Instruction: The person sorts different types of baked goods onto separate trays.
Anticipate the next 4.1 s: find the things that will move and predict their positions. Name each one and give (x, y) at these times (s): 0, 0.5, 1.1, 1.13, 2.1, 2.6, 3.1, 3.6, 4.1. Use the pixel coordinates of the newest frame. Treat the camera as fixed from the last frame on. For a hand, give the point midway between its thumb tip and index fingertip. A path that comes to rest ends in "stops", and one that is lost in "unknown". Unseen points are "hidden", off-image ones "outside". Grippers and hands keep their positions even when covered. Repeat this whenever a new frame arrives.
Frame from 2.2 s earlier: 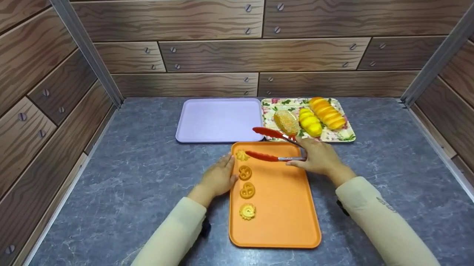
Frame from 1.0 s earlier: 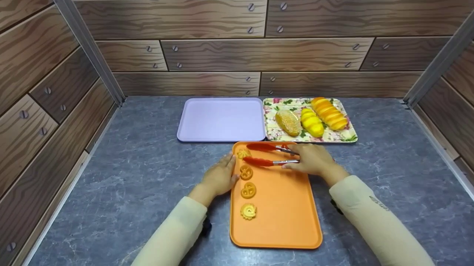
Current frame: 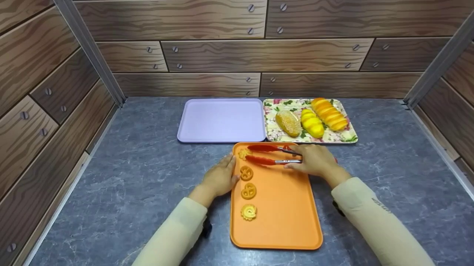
red-tipped metal tongs: (278, 162) (278, 160) (275, 147) (275, 147) (268, 132) (265, 135) (264, 138) (262, 133) (262, 131)
yellow flower-shaped cookie: (244, 154) (244, 152) (247, 135) (247, 133) (249, 117) (247, 122) stops
right hand: (291, 160) (292, 158) (291, 147) (291, 147) (284, 136) (280, 141) (280, 144) (280, 136) (282, 131)

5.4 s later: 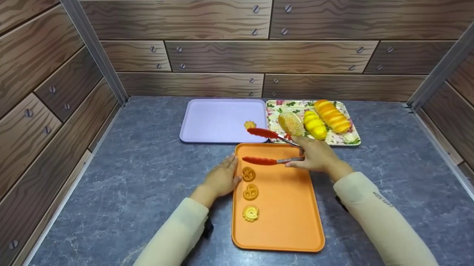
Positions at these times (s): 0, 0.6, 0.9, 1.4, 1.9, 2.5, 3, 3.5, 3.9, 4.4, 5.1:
red-tipped metal tongs: (279, 161) (282, 174) (281, 176) (282, 175) (281, 169) (278, 149) (274, 146) (273, 145) (272, 145) (271, 140) (274, 146)
brown pretzel-shaped cookie: (248, 174) (248, 174) (248, 174) (248, 173) (249, 163) (253, 135) (255, 131) (256, 132) stops
right hand: (292, 154) (293, 167) (292, 169) (292, 169) (294, 164) (293, 149) (291, 147) (290, 152) (290, 151) (291, 141) (292, 143)

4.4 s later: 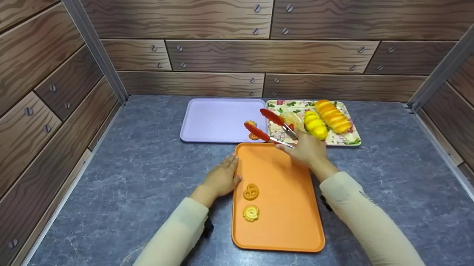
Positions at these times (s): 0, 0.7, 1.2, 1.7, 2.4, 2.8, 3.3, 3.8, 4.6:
red-tipped metal tongs: (272, 140) (274, 146) (280, 159) (288, 175) (289, 190) (288, 193) (287, 192) (287, 185) (272, 155)
golden pretzel-shaped cookie: (251, 192) (251, 192) (251, 192) (251, 192) (251, 192) (251, 192) (250, 192) (250, 183) (240, 142)
right hand: (291, 141) (293, 142) (295, 152) (300, 165) (298, 179) (297, 184) (297, 184) (299, 179) (286, 152)

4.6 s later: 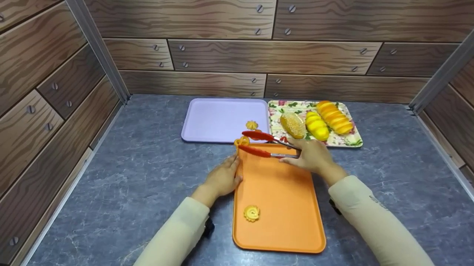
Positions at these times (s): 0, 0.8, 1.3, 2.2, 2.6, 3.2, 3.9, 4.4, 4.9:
red-tipped metal tongs: (273, 155) (255, 139) (251, 138) (250, 141) (249, 135) (256, 135) (275, 159) (285, 179) (293, 201)
golden pretzel-shaped cookie: (241, 142) (236, 123) (236, 124) stops
right hand: (288, 153) (272, 142) (267, 143) (266, 145) (269, 135) (276, 133) (289, 151) (295, 169) (301, 187)

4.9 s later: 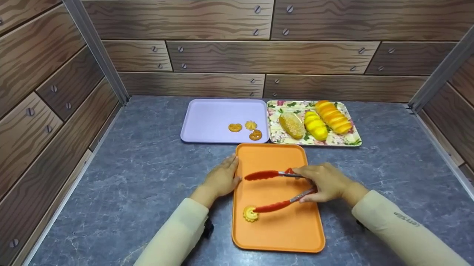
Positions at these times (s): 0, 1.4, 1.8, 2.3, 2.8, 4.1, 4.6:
red-tipped metal tongs: (292, 200) (289, 207) (286, 186) (276, 159) (267, 143) (260, 145) (260, 145)
round yellow swirl cookie: (251, 214) (250, 210) (247, 184) (242, 147) (242, 129) (242, 134) (242, 134)
right hand: (300, 187) (299, 197) (297, 180) (291, 156) (284, 145) (278, 152) (276, 149)

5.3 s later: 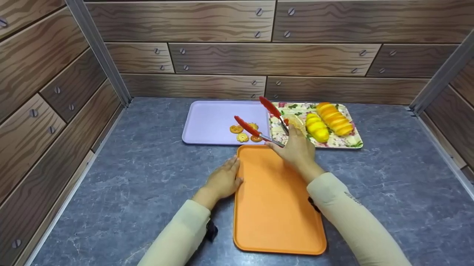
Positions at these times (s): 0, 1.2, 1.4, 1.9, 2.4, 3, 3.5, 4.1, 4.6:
red-tipped metal tongs: (264, 137) (295, 132) (300, 131) (317, 131) (337, 131) (361, 136) (373, 142) (374, 150) (372, 151)
right hand: (284, 137) (319, 135) (323, 137) (340, 137) (359, 142) (381, 150) (394, 157) (399, 164) (393, 168)

